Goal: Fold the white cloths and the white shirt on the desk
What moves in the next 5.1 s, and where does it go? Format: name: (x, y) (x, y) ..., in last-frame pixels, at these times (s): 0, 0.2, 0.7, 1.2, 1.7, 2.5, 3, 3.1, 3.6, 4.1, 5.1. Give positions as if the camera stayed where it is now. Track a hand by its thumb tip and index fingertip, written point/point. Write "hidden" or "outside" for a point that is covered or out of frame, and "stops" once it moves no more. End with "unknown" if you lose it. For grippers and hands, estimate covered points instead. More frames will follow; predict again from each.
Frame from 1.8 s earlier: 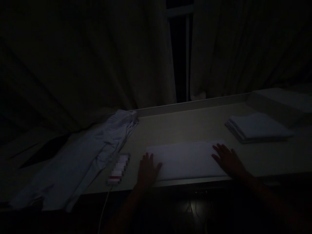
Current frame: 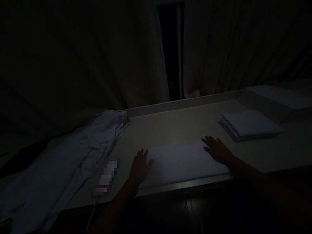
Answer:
left hand: (153, 161)/(147, 152) (153, 161)/(147, 152) (152, 162)/(148, 152) (152, 161)/(147, 152) (152, 160)/(147, 151) (169, 167)/(158, 156) (158, 171)/(145, 162) (158, 171)/(145, 162) (156, 173)/(146, 162) (152, 177)/(145, 164) (151, 162)/(145, 154)

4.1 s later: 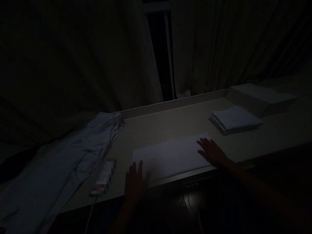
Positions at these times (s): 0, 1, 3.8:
left hand: (148, 173)/(141, 162) (147, 160)/(141, 152) (134, 173)/(133, 165)
right hand: (200, 152)/(198, 142) (200, 152)/(198, 142) (216, 152)/(222, 153)

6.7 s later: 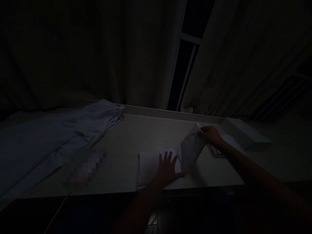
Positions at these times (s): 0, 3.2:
long folded white cloth: (175, 160) (163, 163)
left hand: (184, 175)/(177, 156) (149, 173)/(150, 162)
right hand: (198, 134)/(198, 135) (154, 182)/(150, 170)

